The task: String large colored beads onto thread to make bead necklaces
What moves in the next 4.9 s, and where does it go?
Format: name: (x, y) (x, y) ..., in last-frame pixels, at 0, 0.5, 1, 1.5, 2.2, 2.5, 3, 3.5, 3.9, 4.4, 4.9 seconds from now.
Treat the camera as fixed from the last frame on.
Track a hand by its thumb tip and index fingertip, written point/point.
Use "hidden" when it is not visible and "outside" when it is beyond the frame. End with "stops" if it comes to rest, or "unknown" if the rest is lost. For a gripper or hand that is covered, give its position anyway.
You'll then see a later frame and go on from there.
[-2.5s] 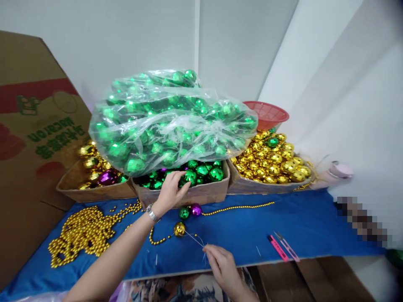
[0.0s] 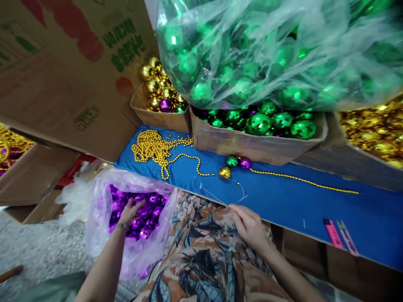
large purple faceted bead: hidden (188, 193) (196, 191) (219, 193) (220, 194) (221, 195) (224, 198) (234, 193) (237, 190) (239, 186) (241, 189)
long needle with white thread: (215, 197) (217, 196) (223, 198) (231, 202) (232, 203) (232, 202) (227, 190) (222, 179) (223, 176) (225, 174) (226, 175)
left hand: (146, 199)/(140, 198) (179, 192)/(187, 176) (189, 188)/(196, 176) (217, 194)/(216, 177) (216, 195)/(218, 177) (217, 195)/(218, 177) (223, 201)/(222, 180) (192, 149)/(191, 147) (193, 145)/(191, 146) (223, 166)/(221, 165) (227, 168)/(224, 167)
right hand: (234, 212)/(226, 206) (238, 210)/(231, 204) (250, 209)/(241, 204) (240, 208)/(232, 205) (240, 209)/(232, 207) (240, 210)/(232, 206) (237, 207)/(230, 206) (246, 206)/(241, 212) (250, 203)/(245, 208) (253, 201)/(245, 201) (255, 204)/(247, 203)

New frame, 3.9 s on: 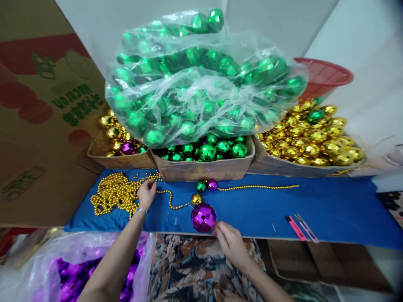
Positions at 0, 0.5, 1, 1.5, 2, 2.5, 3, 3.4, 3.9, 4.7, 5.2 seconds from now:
large purple faceted bead: (203, 217) (205, 213) (208, 215) (214, 218) (214, 219) (222, 214) (224, 228) (210, 215) (196, 203) (194, 207) (194, 207)
large green faceted bead: hidden hidden hidden hidden hidden hidden hidden hidden hidden (209, 151) (193, 180)
long needle with white thread: (191, 206) (192, 203) (194, 204) (201, 209) (201, 210) (215, 208) (220, 197) (336, 186) (343, 188) (256, 190) (219, 200)
small gold spacer bead: hidden (186, 198) (189, 198) (198, 204) (199, 205) hidden hidden hidden hidden (214, 214) (214, 214)
left hand: (161, 181)/(159, 182) (186, 197)/(186, 196) (190, 199)/(189, 197) (197, 204)/(197, 203) (197, 206)/(196, 204) (215, 212)/(216, 210) (232, 233)/(235, 213) (217, 221)/(222, 208) (199, 212)/(206, 203) (218, 158)/(208, 141) (185, 176)/(187, 173)
right hand: (219, 227)/(215, 234) (220, 224)/(215, 226) (223, 226)/(218, 227) (230, 230)/(224, 232) (231, 231)/(224, 232) (232, 216)/(226, 206) (227, 216)/(222, 220) (317, 199)/(306, 199) (327, 199)/(315, 196) (260, 210)/(251, 206) (237, 220)/(229, 215)

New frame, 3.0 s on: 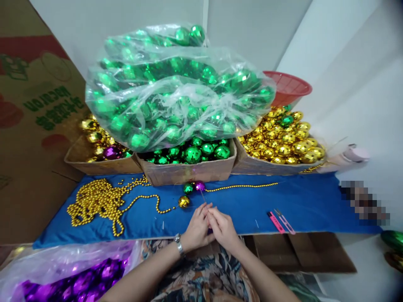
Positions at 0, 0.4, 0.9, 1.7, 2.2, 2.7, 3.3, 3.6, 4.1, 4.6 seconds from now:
large purple faceted bead: (208, 228) (195, 217) (180, 206) (178, 209) stops
large green faceted bead: hidden hidden hidden (190, 154) (176, 182) (192, 201) (192, 206) (193, 207) (208, 211) (199, 214)
long needle with white thread: (203, 198) (295, 180) (301, 181) (235, 188) (202, 201) (208, 213) (206, 216) (206, 216) (214, 221) (184, 205)
left hand: (216, 233)/(219, 213) (202, 222)/(207, 210) (185, 216)/(192, 206) (200, 160)/(190, 145) (167, 179)/(170, 176) (194, 211)/(190, 187) (189, 214)/(187, 191) (190, 216)/(187, 192) (152, 192)/(152, 188) (132, 191)/(132, 192)
right hand: (209, 215)/(205, 220) (282, 193)/(275, 193) (290, 192)/(282, 190) (238, 207)/(231, 204) (219, 218)/(211, 214) (215, 218)/(209, 216) (214, 223)/(206, 222) (213, 223)/(206, 223) (216, 223)/(213, 230) (211, 225)/(207, 231)

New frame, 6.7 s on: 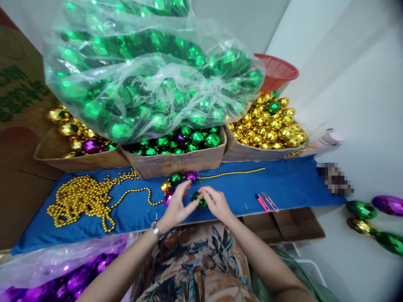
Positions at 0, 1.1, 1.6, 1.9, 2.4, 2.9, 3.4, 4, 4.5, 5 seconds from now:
large green faceted bead: (199, 200) (162, 203) (161, 199) stops
large gold faceted bead: hidden hidden hidden (59, 125) (105, 163) (130, 169) (130, 171) (152, 184) (153, 187) (170, 192)
long needle with white thread: (199, 180) (260, 156) (221, 164) (197, 169) (153, 179) (164, 184) (165, 186) (174, 194) (176, 196) (160, 186)
left hand: (196, 200)/(193, 182) (162, 195)/(163, 186) (66, 131)/(45, 129) (74, 122)/(53, 118) (103, 168)/(102, 157) (134, 176)/(130, 162) (133, 177)/(127, 164) (156, 195)/(149, 174) (158, 199)/(151, 177) (140, 190)/(140, 182)
right hand: (201, 193)/(196, 195) (255, 169)/(252, 169) unknown

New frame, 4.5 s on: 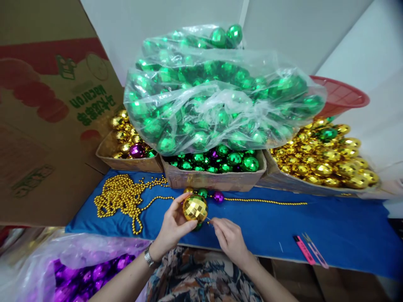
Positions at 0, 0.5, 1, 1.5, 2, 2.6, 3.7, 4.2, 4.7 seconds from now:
large gold faceted bead: (195, 209) (206, 214) (206, 216) (202, 214) (205, 216) (222, 224) hidden (221, 222) (221, 222)
long needle with white thread: (208, 219) (193, 204) (193, 206) (188, 203) (191, 207) (212, 215) (393, 208) (266, 189) (270, 197)
small gold spacer bead: hidden hidden hidden (182, 199) (190, 204) hidden (226, 224) stops
left hand: (195, 221)/(189, 195) (175, 203)/(175, 194) (154, 188)/(154, 188) (182, 200)/(182, 196) (189, 207)/(190, 201) (210, 215)/(211, 215) (208, 223)/(215, 214) (259, 219)/(256, 217) (248, 214)/(244, 207)
right hand: (217, 226)/(209, 223) (221, 226)/(215, 229) (221, 228)/(215, 230) (219, 227)/(214, 230) (222, 228)/(217, 226) (231, 224)/(225, 214) (361, 215)/(345, 212) (273, 215)/(261, 211) (269, 214)/(257, 216)

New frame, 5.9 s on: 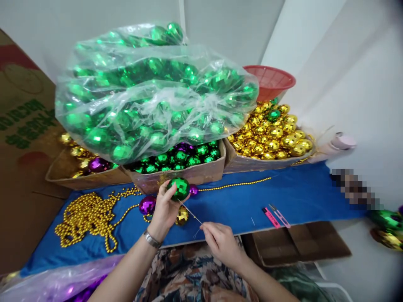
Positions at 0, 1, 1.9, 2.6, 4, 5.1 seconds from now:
large green faceted bead: (178, 189) (181, 193) (189, 202) (190, 205) (188, 207) (188, 208)
long needle with white thread: (191, 212) (196, 216) (199, 217) (200, 219) stops
left hand: (176, 184)/(172, 181) (189, 201)/(174, 183) (192, 209)/(180, 191) (192, 210)/(180, 193) (192, 212)/(178, 196) (191, 214)/(180, 197)

